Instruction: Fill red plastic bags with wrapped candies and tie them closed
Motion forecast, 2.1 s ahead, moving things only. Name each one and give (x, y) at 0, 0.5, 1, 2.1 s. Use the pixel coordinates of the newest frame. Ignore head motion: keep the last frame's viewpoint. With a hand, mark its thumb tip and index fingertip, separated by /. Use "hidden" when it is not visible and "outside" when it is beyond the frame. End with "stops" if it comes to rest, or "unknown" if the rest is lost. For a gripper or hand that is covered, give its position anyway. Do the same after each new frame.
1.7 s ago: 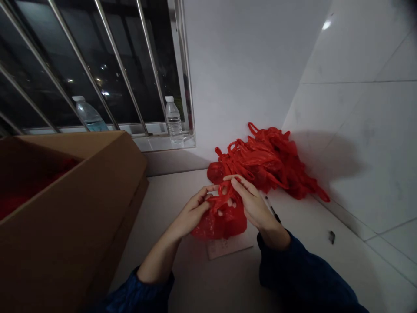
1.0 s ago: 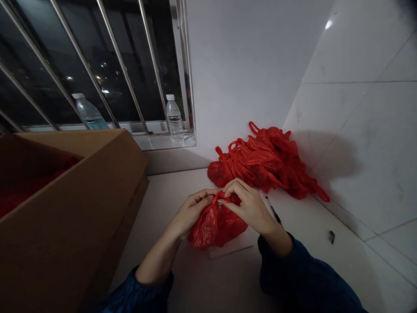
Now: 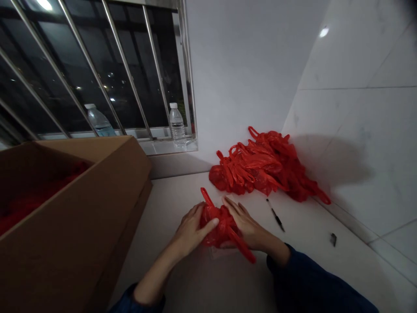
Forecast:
red plastic bag of candies: (219, 226) (219, 228) (219, 228) (269, 230)
left hand: (215, 220)/(212, 204) (218, 222)/(217, 204) (218, 223)/(217, 207) (310, 205)/(272, 199)
right hand: (225, 246)/(224, 200) (218, 218)/(215, 204) (218, 220)/(216, 207) (310, 189)/(292, 200)

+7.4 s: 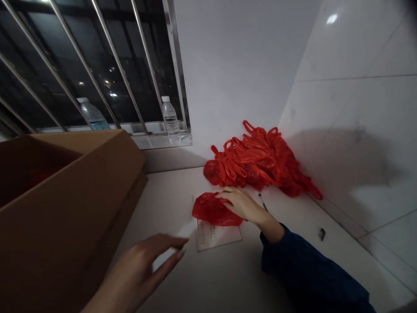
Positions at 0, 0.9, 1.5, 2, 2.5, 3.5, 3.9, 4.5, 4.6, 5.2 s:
red plastic bag of candies: (215, 210) (211, 202) (211, 212) (207, 210) (213, 215) (211, 214) (212, 216) (210, 217) stops
left hand: (189, 241)/(194, 234) (184, 189)/(180, 197) (188, 200)/(190, 186) (193, 213)/(196, 189) (194, 213)/(195, 190) (190, 208)/(190, 187) (190, 208)/(190, 188) (190, 211)/(192, 187) (190, 210)/(191, 187) (188, 208)/(189, 187)
right hand: (226, 200)/(215, 198) (239, 193)/(229, 182) (229, 223)/(221, 198) unknown

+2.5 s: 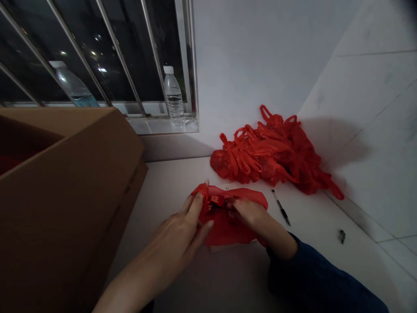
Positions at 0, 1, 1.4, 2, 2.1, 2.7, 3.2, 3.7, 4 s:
red plastic bag of candies: (228, 217) (229, 218) (229, 219) (224, 218) (224, 220) (226, 220) (227, 225) (229, 228) (230, 228)
red and gold foil candy: hidden hidden hidden hidden hidden (221, 208) (218, 211) (218, 200) (220, 199)
left hand: (211, 220)/(209, 189) (205, 212)/(202, 184) (205, 212)/(201, 185) (206, 216)/(205, 185) (205, 215)/(204, 184) (202, 212)/(201, 184) (210, 212)/(211, 187) (209, 202)/(203, 170) (210, 199)/(203, 169)
right hand: (232, 213)/(229, 212) (226, 202)/(225, 205) (231, 201)/(225, 203) (219, 205)/(213, 199) (220, 204)/(214, 199) (225, 209)/(215, 203) (229, 205)/(214, 202) (225, 202)/(224, 201) (227, 201)/(225, 200)

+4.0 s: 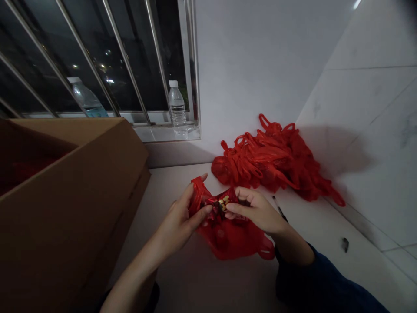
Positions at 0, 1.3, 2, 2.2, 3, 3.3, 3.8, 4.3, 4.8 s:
red plastic bag of candies: (231, 232) (223, 223) (229, 230) (229, 231) (231, 231) (230, 231) (221, 223) (221, 225) (227, 233)
red and black wrapped candy: hidden hidden (225, 210) (225, 210) (226, 201) (226, 202) hidden hidden hidden
left hand: (212, 204)/(205, 175) (205, 206)/(203, 179) (219, 206)/(216, 183) (221, 208)/(218, 185) (220, 206)/(215, 182) (220, 208)/(218, 185) (202, 209)/(200, 191) (202, 209)/(200, 200) (216, 207)/(213, 183)

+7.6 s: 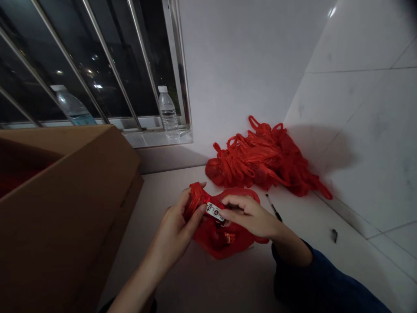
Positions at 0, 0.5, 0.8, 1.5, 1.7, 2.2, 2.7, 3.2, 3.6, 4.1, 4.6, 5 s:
red plastic bag of candies: (223, 229) (224, 230) (224, 230) (226, 224) (224, 223) (227, 227) (219, 231) (219, 231) (216, 230) (219, 232) (216, 219) (222, 222)
red candy with rectangular white label: (215, 211) (219, 199) (221, 207) hidden hidden hidden hidden hidden hidden hidden hidden hidden
left hand: (206, 205)/(205, 186) (213, 213)/(211, 193) (209, 209)/(206, 185) (201, 210)/(198, 205) (195, 211)/(184, 220) (172, 183)/(173, 180) (209, 180)/(216, 175) (222, 201)/(214, 190) (210, 189)/(210, 186) (217, 201)/(223, 193) (195, 181)/(197, 176) (191, 184)/(189, 175)
right hand: (222, 212)/(218, 213) (222, 207)/(217, 200) (226, 201)/(222, 207) (251, 222)/(249, 214) (268, 244)/(264, 220) (296, 181)/(292, 182) (221, 199)/(226, 169) (224, 184)/(212, 194) (226, 185)/(214, 189) (222, 203)/(228, 199) (245, 215)/(257, 218) (254, 204)/(255, 211)

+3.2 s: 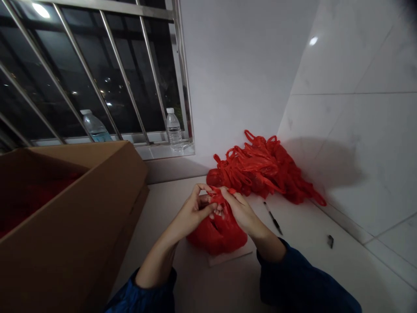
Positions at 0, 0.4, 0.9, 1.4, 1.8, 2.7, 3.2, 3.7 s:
red plastic bag of candies: (218, 229) (216, 228) (218, 230) (216, 221) (222, 224) (224, 229) (225, 229) (228, 231)
left hand: (220, 203)/(214, 194) (210, 193)/(211, 191) (217, 204)/(221, 197) (198, 188)/(199, 184) (195, 191)/(192, 183) (226, 231)/(223, 214) (226, 230)/(225, 215) (222, 212)/(223, 217)
right hand: (222, 189)/(213, 198) (223, 189)/(214, 193) (221, 205)/(225, 201) (241, 216)/(252, 219) (249, 207)/(251, 214) (224, 227)/(223, 208) (224, 227)/(223, 208) (238, 207)/(225, 208)

